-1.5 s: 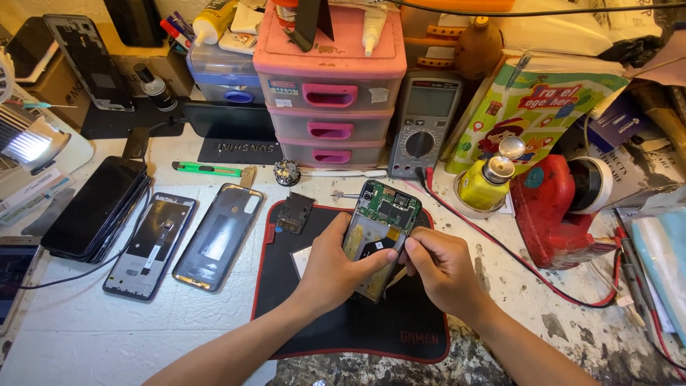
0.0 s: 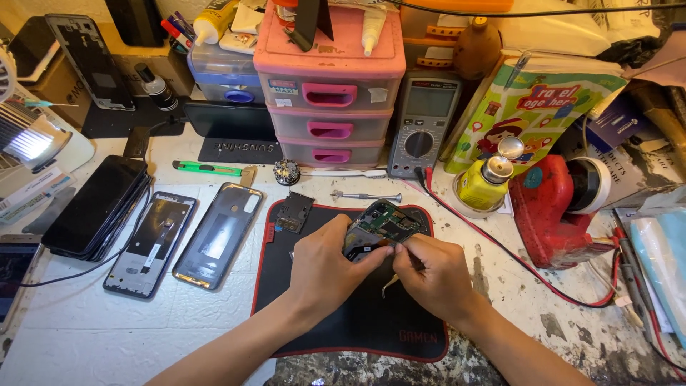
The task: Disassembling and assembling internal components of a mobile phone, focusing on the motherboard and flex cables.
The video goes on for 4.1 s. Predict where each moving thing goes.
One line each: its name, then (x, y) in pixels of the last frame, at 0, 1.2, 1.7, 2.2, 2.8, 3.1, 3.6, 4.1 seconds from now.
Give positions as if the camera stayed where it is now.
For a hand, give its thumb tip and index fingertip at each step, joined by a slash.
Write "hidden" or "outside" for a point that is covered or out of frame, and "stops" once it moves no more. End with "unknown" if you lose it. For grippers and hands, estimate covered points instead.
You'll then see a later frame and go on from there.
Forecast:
opened phone with green motherboard: (377, 231) (381, 222) (342, 221) (348, 215) (352, 215) (356, 215) (358, 215) (373, 226)
left hand: (386, 248)/(344, 248) (381, 248)/(344, 237) (355, 208)/(350, 214) (353, 211)/(352, 196) (359, 220)/(354, 199) (362, 221)/(358, 200) (366, 224)/(361, 197) (383, 237)/(357, 203)
right hand: (399, 246)/(410, 269) (402, 240)/(399, 255) (402, 237)/(392, 242) (395, 242)/(388, 234) (388, 255)/(382, 231) (389, 256)/(384, 234) (394, 254)/(388, 236) (397, 240)/(393, 245)

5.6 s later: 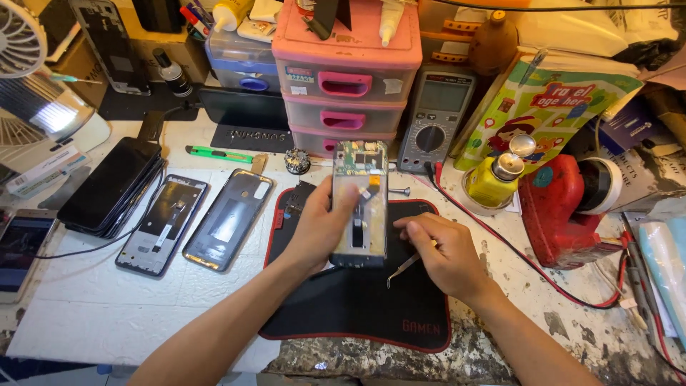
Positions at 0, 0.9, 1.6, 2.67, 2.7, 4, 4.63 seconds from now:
opened phone with green motherboard: (360, 203) (386, 203) (368, 214) (287, 164) (287, 164) (300, 172) (295, 174)
phone battery with white label: (309, 247) (309, 247) (309, 247) (322, 254) (322, 254) (384, 271) (366, 262)
left hand: (357, 187)/(363, 186) (388, 228)/(379, 176) (375, 211)/(373, 195) (283, 149)/(283, 142) (283, 150)/(283, 143) (300, 157)/(296, 154) (297, 160)/(291, 156)
right hand: (412, 219)/(395, 224) (386, 232)/(396, 224) (373, 244)/(381, 240) (351, 275)/(337, 253) (352, 274)/(338, 251) (389, 236)/(373, 193) (354, 287)/(361, 223)

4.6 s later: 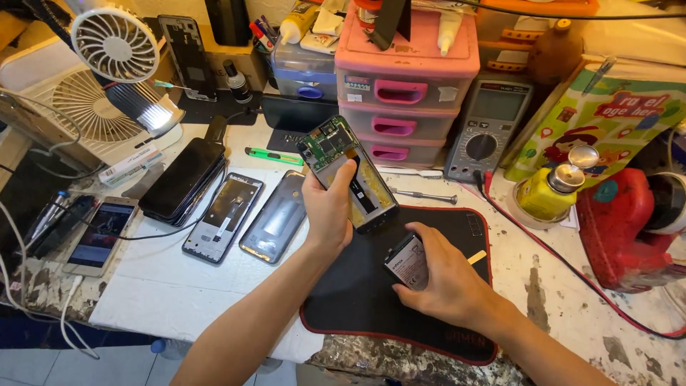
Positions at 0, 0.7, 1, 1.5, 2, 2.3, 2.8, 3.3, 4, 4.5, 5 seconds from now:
opened phone with green motherboard: (347, 175) (348, 181) (363, 186) (373, 192) (374, 196) (385, 204) (394, 199) (398, 198) (398, 196) (404, 200) (419, 216)
phone battery with white label: (411, 264) (398, 252) (404, 241) (405, 240) (401, 239) (402, 238) (408, 227) (408, 222) (406, 217) (410, 218) (423, 228)
left hand: (350, 161)/(344, 158) (350, 164)/(349, 168) (366, 173)/(364, 165) (380, 182)/(383, 175) (380, 183)/(376, 174) (397, 192)/(389, 178) (401, 209)/(394, 170) (398, 201)/(395, 169) (393, 196)/(391, 168) (398, 195)/(399, 176) (407, 193)/(421, 215)
right hand: (397, 289)/(405, 227) (396, 277)/(413, 214) (398, 268)/(419, 205) (396, 263)/(420, 203) (410, 279)/(398, 226) (406, 279)/(402, 222) (413, 268)/(414, 214) (412, 263)/(415, 209) (418, 249)/(428, 195) (417, 245)/(425, 203) (432, 242)/(442, 281)

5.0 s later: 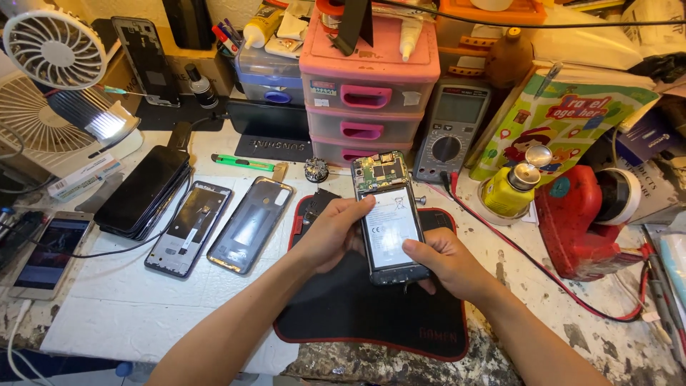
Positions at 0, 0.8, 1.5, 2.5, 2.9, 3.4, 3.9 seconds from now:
opened phone with green motherboard: (389, 218) (400, 253) (400, 218) (390, 214) (385, 218) (382, 217) (379, 203)
phone battery with white label: (392, 229) (398, 271) (399, 229) (387, 231) (382, 234) (378, 234) (378, 217)
left hand: (377, 195)/(391, 217) (389, 236)/(393, 267) (395, 233)/(392, 266) (372, 202)/(377, 205) (372, 201)/(376, 205) (372, 202)/(371, 209) (369, 200)/(369, 187)
right hand: (402, 242)/(413, 281) (426, 231)/(431, 265) (415, 220)/(388, 250) (387, 254)/(415, 273) (383, 256)/(415, 276) (381, 257)/(404, 274) (419, 221)/(406, 241)

